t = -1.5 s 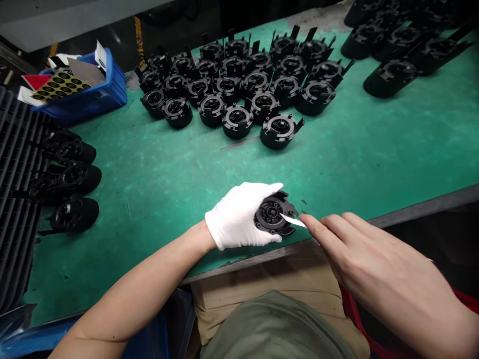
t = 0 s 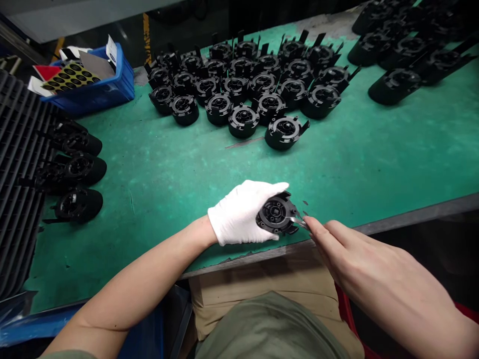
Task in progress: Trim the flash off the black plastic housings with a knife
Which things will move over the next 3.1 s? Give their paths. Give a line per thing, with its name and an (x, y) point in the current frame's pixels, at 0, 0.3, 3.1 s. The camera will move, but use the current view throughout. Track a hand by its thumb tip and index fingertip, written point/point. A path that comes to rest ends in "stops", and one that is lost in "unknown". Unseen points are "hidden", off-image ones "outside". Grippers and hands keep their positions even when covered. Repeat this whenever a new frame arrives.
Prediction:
left hand: (278, 236)/(291, 187) (278, 236)/(292, 187) (288, 234)/(280, 195)

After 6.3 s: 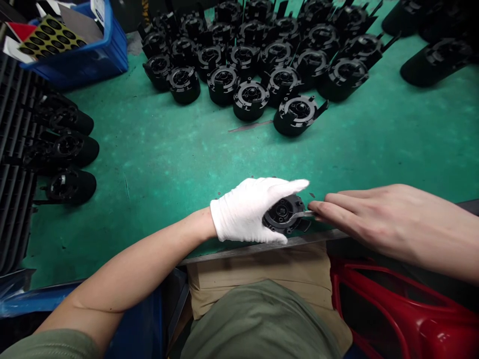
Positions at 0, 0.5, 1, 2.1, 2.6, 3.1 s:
round black plastic housing: (285, 213) (278, 198) stops
metal trimming knife: (308, 213) (332, 198) (306, 209) (305, 206) (311, 207) (317, 207)
left hand: (288, 243)/(311, 185) (298, 237)/(283, 172) (297, 237)/(277, 181) (291, 233)/(277, 182) stops
right hand: (345, 211)/(314, 212) (336, 213)/(324, 204) (332, 229)/(306, 200) (352, 237)/(304, 213) unknown

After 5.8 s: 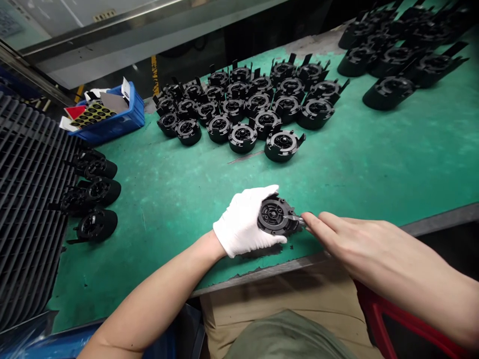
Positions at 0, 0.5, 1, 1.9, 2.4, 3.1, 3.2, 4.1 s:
metal trimming knife: (301, 220) (304, 222) (309, 223) (320, 225) (306, 234) (298, 231) (298, 228) (330, 223)
left hand: (288, 246)/(276, 188) (289, 246)/(276, 188) (291, 246)/(278, 187) (286, 238)/(274, 191) (295, 254)/(277, 201) (295, 248)/(279, 199) (296, 247)/(280, 199) (290, 247)/(284, 191)

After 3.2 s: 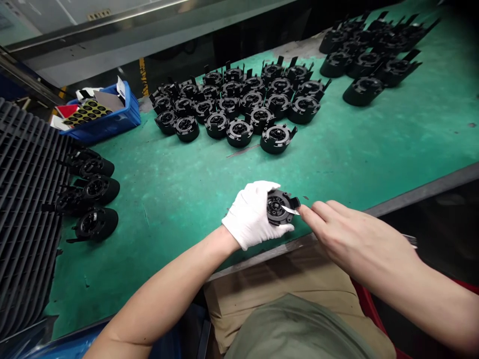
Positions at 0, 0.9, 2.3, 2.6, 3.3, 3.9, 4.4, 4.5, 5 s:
metal trimming knife: (296, 212) (324, 203) hidden (295, 204) (304, 205) (300, 207) (312, 202) (306, 211) (295, 201)
left hand: (295, 230)/(277, 187) (289, 231)/(281, 180) (289, 236)/(286, 184) (289, 239)/(284, 185) (292, 242)/(285, 188) (293, 243)/(286, 188) (300, 237)/(266, 190) (299, 238)/(263, 191) (294, 231)/(272, 191)
right hand: (321, 221)/(306, 221) (340, 216)/(312, 197) unknown

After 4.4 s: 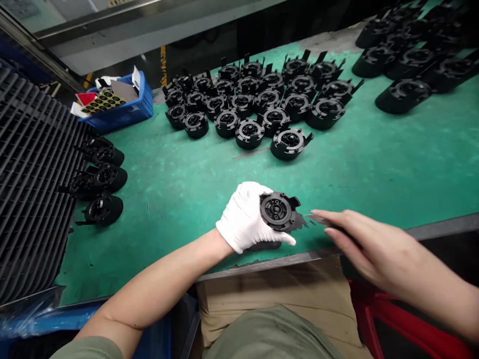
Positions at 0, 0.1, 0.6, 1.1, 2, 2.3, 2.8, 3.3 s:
metal trimming knife: (318, 218) (310, 226) (300, 213) (298, 217) (302, 224) (298, 222) (297, 218) (299, 214)
left hand: (299, 252)/(270, 197) (297, 254)/(266, 198) (293, 245)/(277, 199) (291, 245)/(275, 201) (293, 241)/(283, 192) stops
right hand: (329, 232)/(312, 214) (324, 239)/(306, 219) (334, 226)/(303, 212) (341, 223)/(300, 215) (318, 234)/(302, 217) (328, 233)/(302, 218) (333, 229)/(304, 220) (332, 227)/(303, 213)

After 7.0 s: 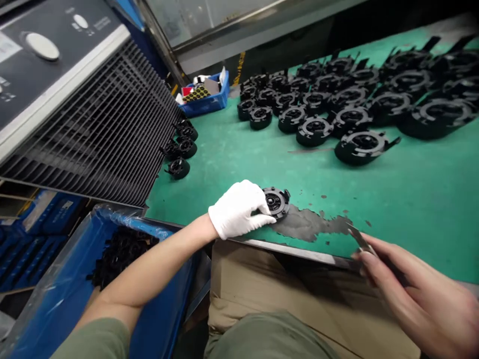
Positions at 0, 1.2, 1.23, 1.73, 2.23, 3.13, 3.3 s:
metal trimming knife: (362, 242) (283, 232) (283, 232) (294, 234) (291, 231) (283, 233) hidden
left hand: (274, 218)/(265, 216) (280, 227)/(272, 225) stops
right hand: (355, 258)/(348, 236) (317, 268)/(288, 236) (318, 268)/(289, 235) (308, 243)/(288, 235) (304, 242)/(286, 232) (310, 261)/(286, 236) unknown

